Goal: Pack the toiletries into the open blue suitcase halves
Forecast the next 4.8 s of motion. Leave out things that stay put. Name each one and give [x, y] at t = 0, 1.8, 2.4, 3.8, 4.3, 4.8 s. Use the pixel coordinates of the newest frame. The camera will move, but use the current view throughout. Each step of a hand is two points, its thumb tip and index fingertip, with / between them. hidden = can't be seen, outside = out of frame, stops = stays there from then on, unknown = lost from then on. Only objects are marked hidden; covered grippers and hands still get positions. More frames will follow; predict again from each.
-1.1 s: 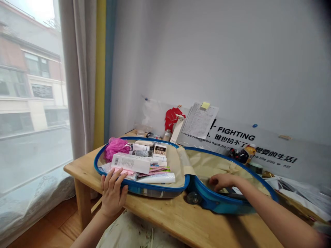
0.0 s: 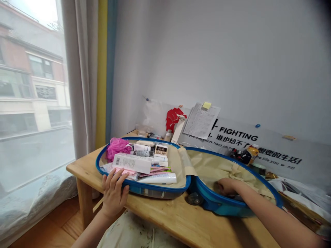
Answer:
black cylindrical bottle: hidden [223, 191] [164, 150] [147, 154] stops
small white and blue box: [244, 193] [244, 193] [244, 193] [238, 192] [232, 180] [175, 149]
right hand: [219, 191]/[221, 189] [229, 203]/[220, 194] [171, 159]/[164, 143] [257, 198]/[235, 184] [238, 183]/[231, 176] [177, 151]/[179, 144]

